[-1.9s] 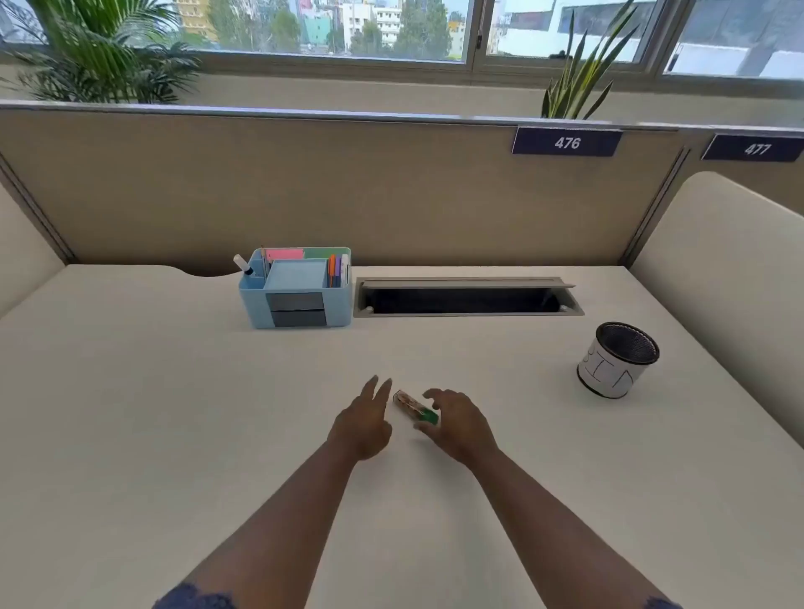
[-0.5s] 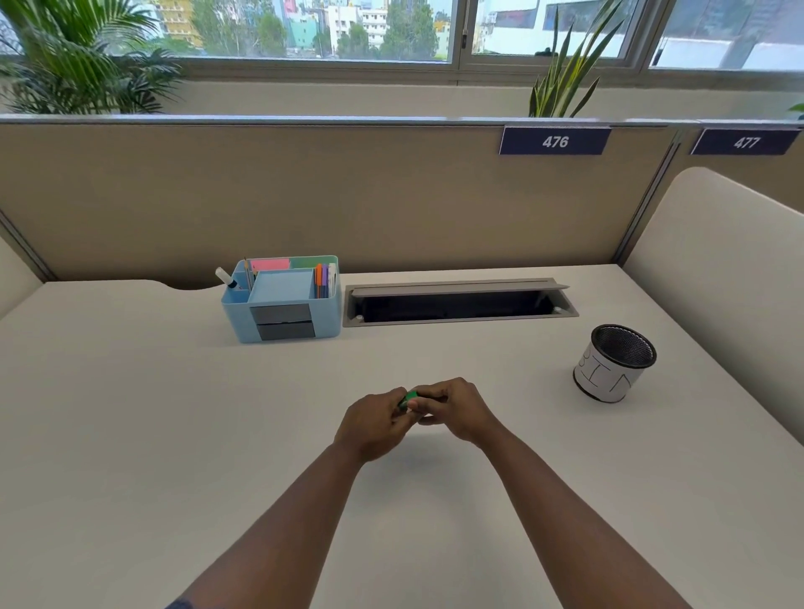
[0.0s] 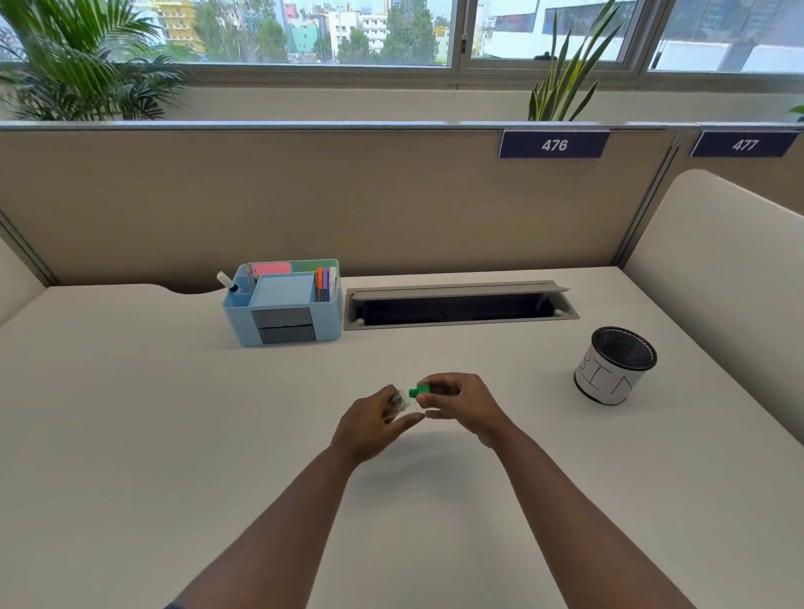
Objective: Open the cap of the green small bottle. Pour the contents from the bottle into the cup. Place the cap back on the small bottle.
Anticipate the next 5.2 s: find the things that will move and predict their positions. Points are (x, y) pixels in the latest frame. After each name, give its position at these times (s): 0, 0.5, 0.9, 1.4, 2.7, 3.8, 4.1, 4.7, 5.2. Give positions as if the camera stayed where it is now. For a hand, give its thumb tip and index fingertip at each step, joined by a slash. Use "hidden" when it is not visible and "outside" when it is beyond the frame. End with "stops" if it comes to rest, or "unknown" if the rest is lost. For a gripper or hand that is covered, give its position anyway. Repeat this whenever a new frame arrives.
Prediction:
small clear bottle: (398, 401) (402, 415) (412, 424) (455, 390) (656, 361) (580, 318) (474, 327) (418, 345) (423, 361)
green bottle cap: (420, 390) (460, 414) (466, 423) (466, 426) (466, 426) (466, 426) (466, 426) (466, 425) (474, 378)
left hand: (418, 411)/(396, 412) (416, 428)/(409, 409) (426, 439)/(418, 420) (470, 394)/(461, 382) (420, 418)/(409, 385) (449, 377)/(433, 354) (470, 336)/(460, 323) (418, 338)/(410, 330) (427, 355)/(428, 347)
right hand: (418, 400)/(415, 390) (455, 423)/(454, 412) (459, 434)/(467, 411) (458, 413)/(457, 393) (648, 364)/(667, 353) (596, 334)/(599, 336) (494, 343)/(483, 344) (474, 431)/(448, 407) (467, 384)/(469, 368)

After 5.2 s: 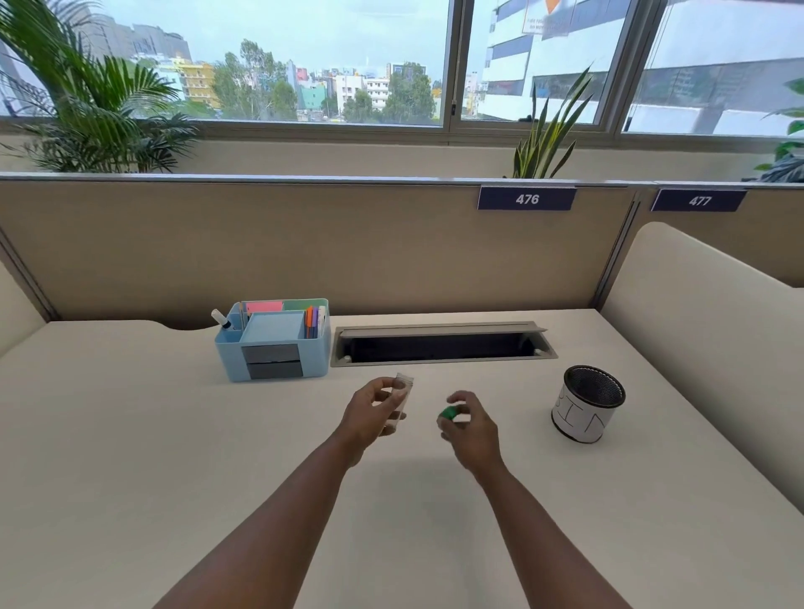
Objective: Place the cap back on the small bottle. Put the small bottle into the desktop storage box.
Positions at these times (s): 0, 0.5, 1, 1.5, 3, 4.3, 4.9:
small clear bottle: (400, 396) (420, 392) (413, 388) (416, 398) (423, 401) (291, 389) (240, 330)
green bottle cap: (450, 413) (430, 363) (423, 374) (427, 389) (430, 389) (312, 376) (257, 323)
left hand: (404, 389)/(405, 382) (425, 382)/(433, 380) (413, 375)/(430, 388) (417, 380)/(420, 388) (418, 382)/(423, 395) (247, 465)/(222, 427) (257, 465)/(230, 419)
right hand: (442, 419)/(445, 403) (435, 363)/(434, 353) (428, 376)/(420, 362) (433, 398)/(425, 379) (429, 397)/(423, 384) (304, 385)/(310, 366) (253, 331)/(259, 316)

